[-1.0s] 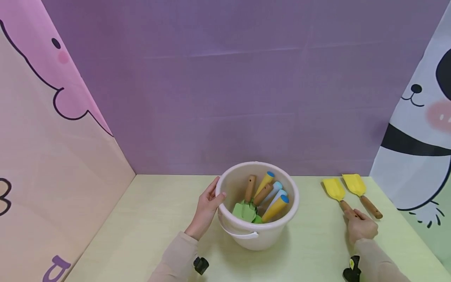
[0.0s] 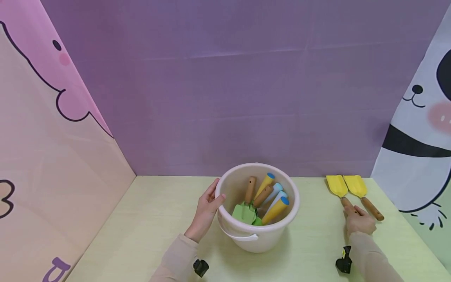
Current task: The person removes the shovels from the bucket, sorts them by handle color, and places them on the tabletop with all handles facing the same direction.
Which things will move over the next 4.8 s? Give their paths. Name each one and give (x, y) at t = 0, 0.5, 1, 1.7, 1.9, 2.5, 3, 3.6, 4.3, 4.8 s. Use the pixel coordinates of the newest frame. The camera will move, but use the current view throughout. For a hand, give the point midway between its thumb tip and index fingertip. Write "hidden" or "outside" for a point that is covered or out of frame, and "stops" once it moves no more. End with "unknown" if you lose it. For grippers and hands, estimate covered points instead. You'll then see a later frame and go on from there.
right hand: (342, 203) (342, 203) (342, 204) (342, 203) (342, 203) (342, 203) (342, 203) (347, 195) (320, 180) (289, 179)

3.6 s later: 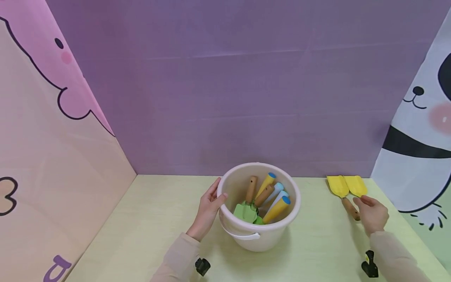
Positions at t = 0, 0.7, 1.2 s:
right hand: (347, 195) (320, 181) (290, 179)

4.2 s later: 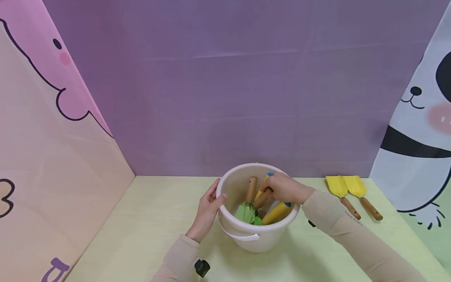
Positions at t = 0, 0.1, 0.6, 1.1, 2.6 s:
light green shovel with wooden handle: (254, 207) (254, 207) (253, 207) (254, 207) (272, 194)
right hand: (258, 195) (255, 194) (251, 200) (251, 203) (268, 189)

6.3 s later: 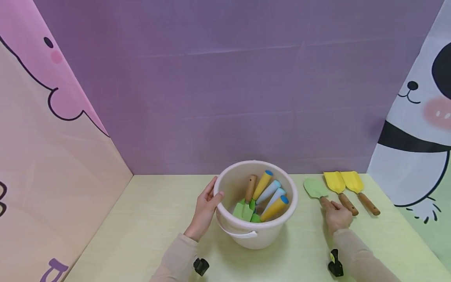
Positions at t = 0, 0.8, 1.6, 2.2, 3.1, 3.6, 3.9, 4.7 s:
light green shovel with wooden handle: (321, 197) (319, 197) (319, 192) (319, 192) (318, 193) (319, 194) (316, 188) (316, 188)
right hand: (317, 200) (316, 201) (316, 197) (317, 196) (316, 196) (317, 194) (323, 188) (300, 159)

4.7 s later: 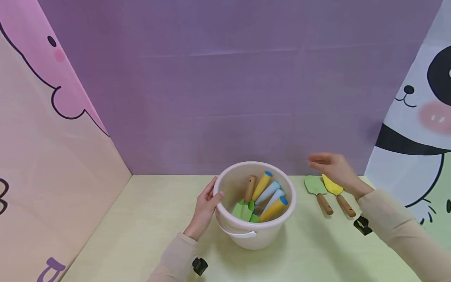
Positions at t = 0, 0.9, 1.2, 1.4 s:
right hand: (299, 160) (257, 186) (250, 183) (246, 181)

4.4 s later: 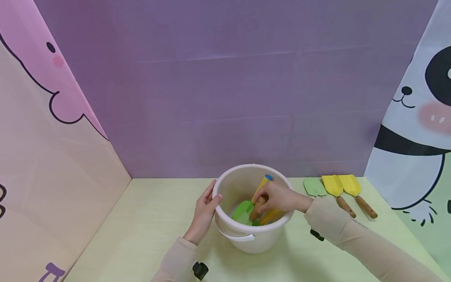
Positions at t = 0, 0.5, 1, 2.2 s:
light green shovel with wooden handle: (252, 218) (251, 220) (251, 219) (265, 203)
right hand: (249, 206) (244, 216) (245, 216) (261, 200)

